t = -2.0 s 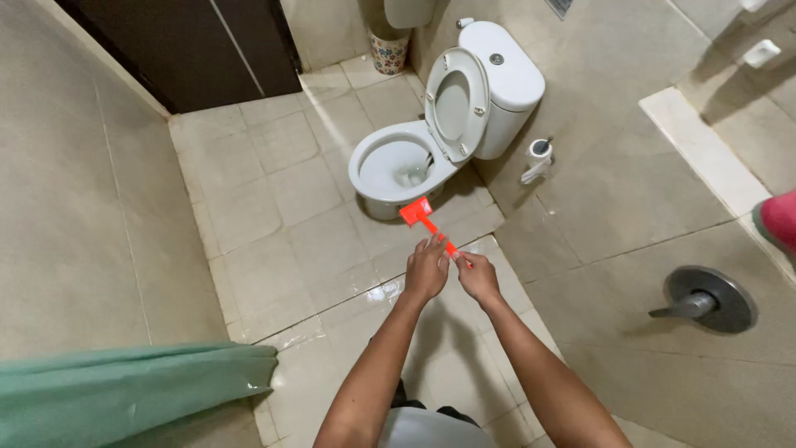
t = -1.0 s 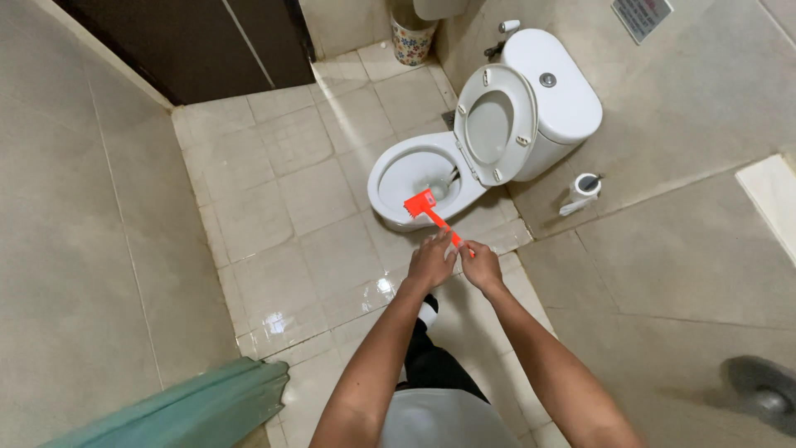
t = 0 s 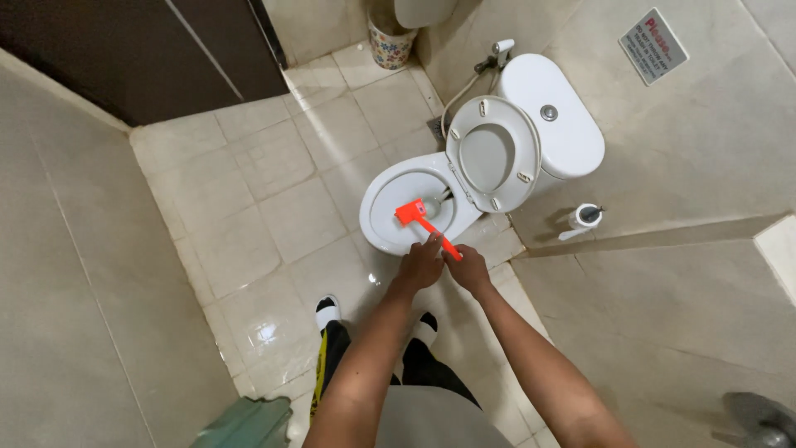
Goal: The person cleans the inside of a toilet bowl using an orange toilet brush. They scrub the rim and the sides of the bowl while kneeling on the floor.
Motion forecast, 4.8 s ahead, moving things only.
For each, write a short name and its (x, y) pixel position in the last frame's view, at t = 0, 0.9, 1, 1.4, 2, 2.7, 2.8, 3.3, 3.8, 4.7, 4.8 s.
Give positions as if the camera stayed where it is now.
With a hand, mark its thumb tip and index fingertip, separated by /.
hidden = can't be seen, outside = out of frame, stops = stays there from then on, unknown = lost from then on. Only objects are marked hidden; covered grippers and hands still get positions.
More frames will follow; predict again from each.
orange toilet brush: (428, 227) (402, 224) (404, 222) (411, 221) (410, 228) (405, 212) (403, 208) stops
left hand: (440, 262)/(439, 235) (402, 262)/(411, 236) (404, 260)/(415, 237) (415, 258)/(422, 235) (411, 266)/(420, 246) (405, 235)/(415, 224) (405, 233)/(413, 222) stops
right hand: (444, 252)/(449, 253) (410, 252)/(412, 245) (413, 251)/(417, 242) (423, 248)/(424, 243) (417, 253)/(420, 250) (409, 237)/(412, 233) (408, 235)/(414, 229) (402, 234)/(411, 226) stops

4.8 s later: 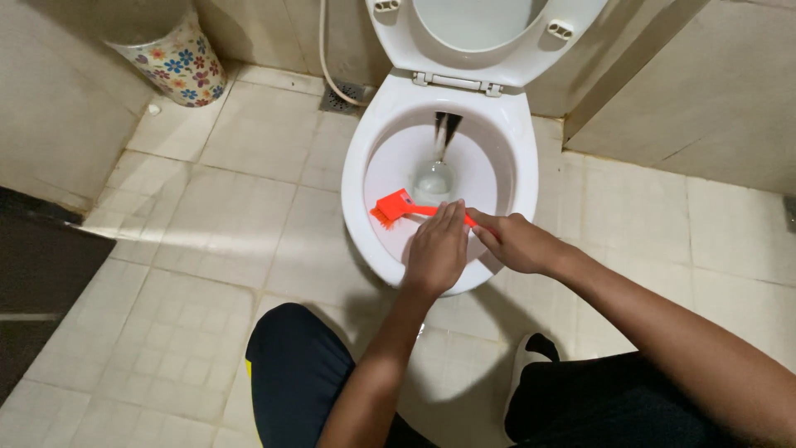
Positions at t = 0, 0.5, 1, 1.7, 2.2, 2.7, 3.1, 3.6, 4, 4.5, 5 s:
orange toilet brush: (428, 212) (447, 221) (472, 228) (468, 219) (439, 204) (482, 209) (436, 207) (477, 193) (468, 202) (461, 208) (435, 219)
left hand: (465, 230)/(459, 204) (487, 245)/(480, 211) (512, 245)/(501, 213) (507, 235)/(495, 207) (470, 222)/(466, 198) (522, 224)/(510, 197) (468, 221)/(462, 195) (505, 206)/(504, 194) (487, 217)/(483, 196) (503, 214)/(497, 195) (469, 226)/(464, 207)
right hand: (476, 230)/(463, 210) (504, 239)/(483, 216) (529, 238)/(507, 220) (519, 229)/(502, 216) (480, 225)/(471, 205) (529, 222)/(517, 208) (481, 218)/(468, 203) (517, 212)/(507, 196) (500, 219)/(490, 209) (517, 212)/(506, 198) (486, 234)/(470, 214)

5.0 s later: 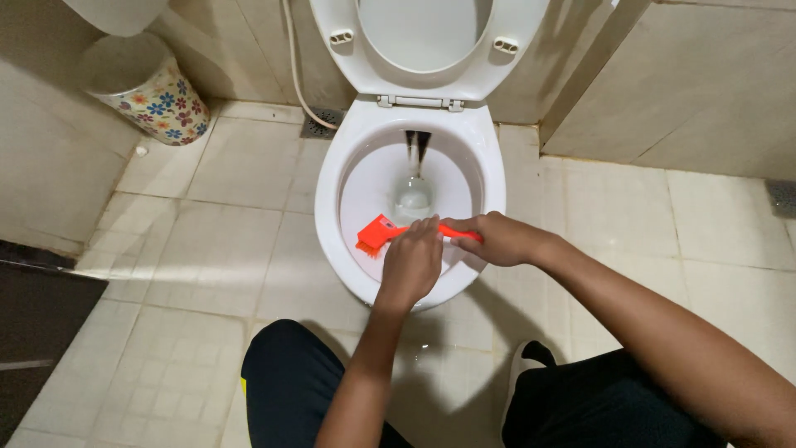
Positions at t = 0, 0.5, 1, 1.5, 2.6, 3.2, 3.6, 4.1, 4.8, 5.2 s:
orange toilet brush: (405, 231) (416, 241) (442, 232) (409, 231) (415, 214) (381, 181) (380, 197) (446, 227) (420, 227) (403, 228)
left hand: (439, 236)/(434, 218) (449, 250)/(441, 222) (479, 239)/(469, 216) (443, 236)/(436, 215) (455, 219)/(447, 216) (411, 192)/(411, 187) (413, 206)/(412, 204) (482, 236)/(473, 211) (458, 231)/(446, 208) (445, 241)/(431, 214)
right hand: (455, 242)/(440, 225) (471, 249)/(451, 232) (489, 239)/(478, 223) (461, 235)/(448, 219) (458, 221)/(450, 211) (415, 207)/(411, 191) (420, 214)/(415, 200) (495, 231)/(482, 216) (467, 228)/(452, 211) (457, 236)/(440, 215)

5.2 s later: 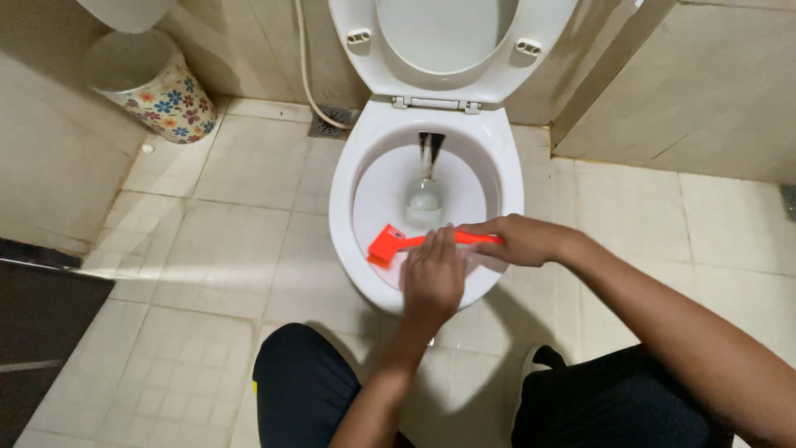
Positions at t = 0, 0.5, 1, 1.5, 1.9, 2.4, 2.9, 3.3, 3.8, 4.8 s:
orange toilet brush: (420, 241) (464, 251) (428, 258) (422, 236) (456, 237) (428, 229) (422, 220) (458, 232) (431, 226) (443, 222)
left hand: (462, 255)/(448, 227) (510, 259)/(493, 232) (471, 263)/(458, 238) (460, 249)/(447, 223) (500, 246)/(484, 221) (460, 239)/(451, 216) (453, 229)/(444, 208) (495, 241)/(485, 217) (462, 230)/(455, 210) (469, 227)/(465, 209)
right hand: (476, 251)/(457, 229) (521, 251)/(495, 239) (484, 255)/(462, 241) (469, 249)/(455, 230) (504, 241)/(490, 226) (469, 232)/(463, 221) (462, 228)/(455, 218) (500, 237)/(493, 219) (469, 229)/(466, 220) (478, 229)/(477, 225)

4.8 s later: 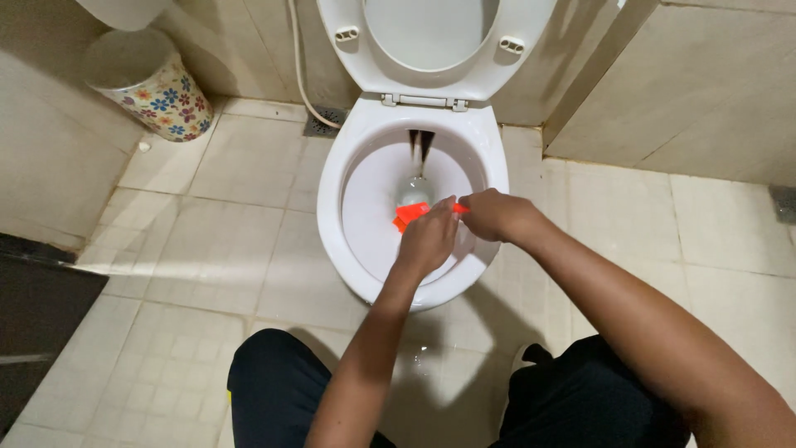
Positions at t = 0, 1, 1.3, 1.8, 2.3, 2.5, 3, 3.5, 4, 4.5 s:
orange toilet brush: (429, 212) (418, 220) (397, 217) (388, 168) (374, 146) (359, 166) (365, 151) (361, 164) (344, 165) (350, 177)
left hand: (455, 215)/(452, 199) (447, 225)/(442, 208) (427, 228)/(422, 210) (420, 193)/(413, 167) (405, 167)/(399, 144) (396, 185)/(387, 161) (398, 171)/(389, 148) (399, 184)/(390, 159) (373, 184)/(367, 164) (388, 196)/(377, 173)
right hand: (463, 218)/(464, 215) (458, 224)/(453, 215) (438, 234)/(429, 220) (431, 201)/(423, 179) (415, 174)/(410, 155) (407, 189)/(395, 165) (408, 179)/(400, 156) (409, 189)/(398, 163) (388, 194)/(379, 172) (404, 203)/(391, 179)

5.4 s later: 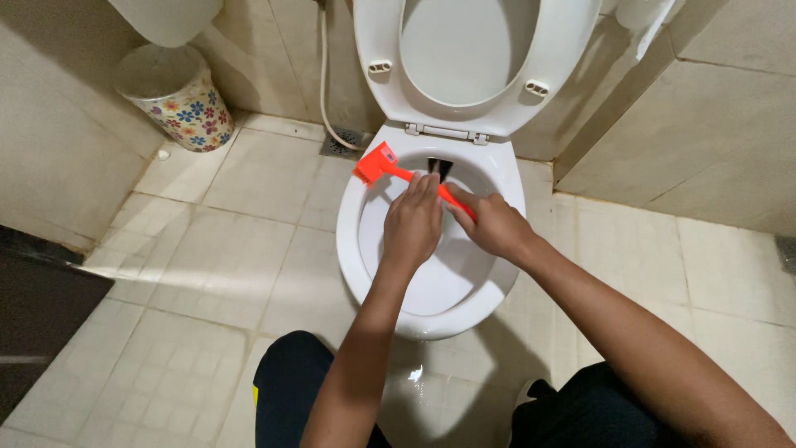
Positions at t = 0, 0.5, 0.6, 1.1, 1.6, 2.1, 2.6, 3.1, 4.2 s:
orange toilet brush: (409, 177) (408, 169) (409, 168) (402, 180) (401, 177) (415, 162) (398, 208) (407, 174) (397, 200)
left hand: (439, 201)/(434, 177) (435, 193)/(431, 170) (436, 191)/(433, 169) (430, 206)/(427, 182) (429, 202)/(424, 180) (443, 185)/(441, 161) (431, 233)/(425, 205) (436, 198)/(433, 175) (426, 223)/(423, 200)
right hand: (451, 210)/(446, 186) (447, 206)/(442, 181) (449, 203)/(444, 179) (445, 215)/(436, 189) (442, 211)/(434, 182) (455, 197)/(452, 174) (451, 237)/(436, 210) (448, 210)/(442, 184) (444, 229)/(433, 203)

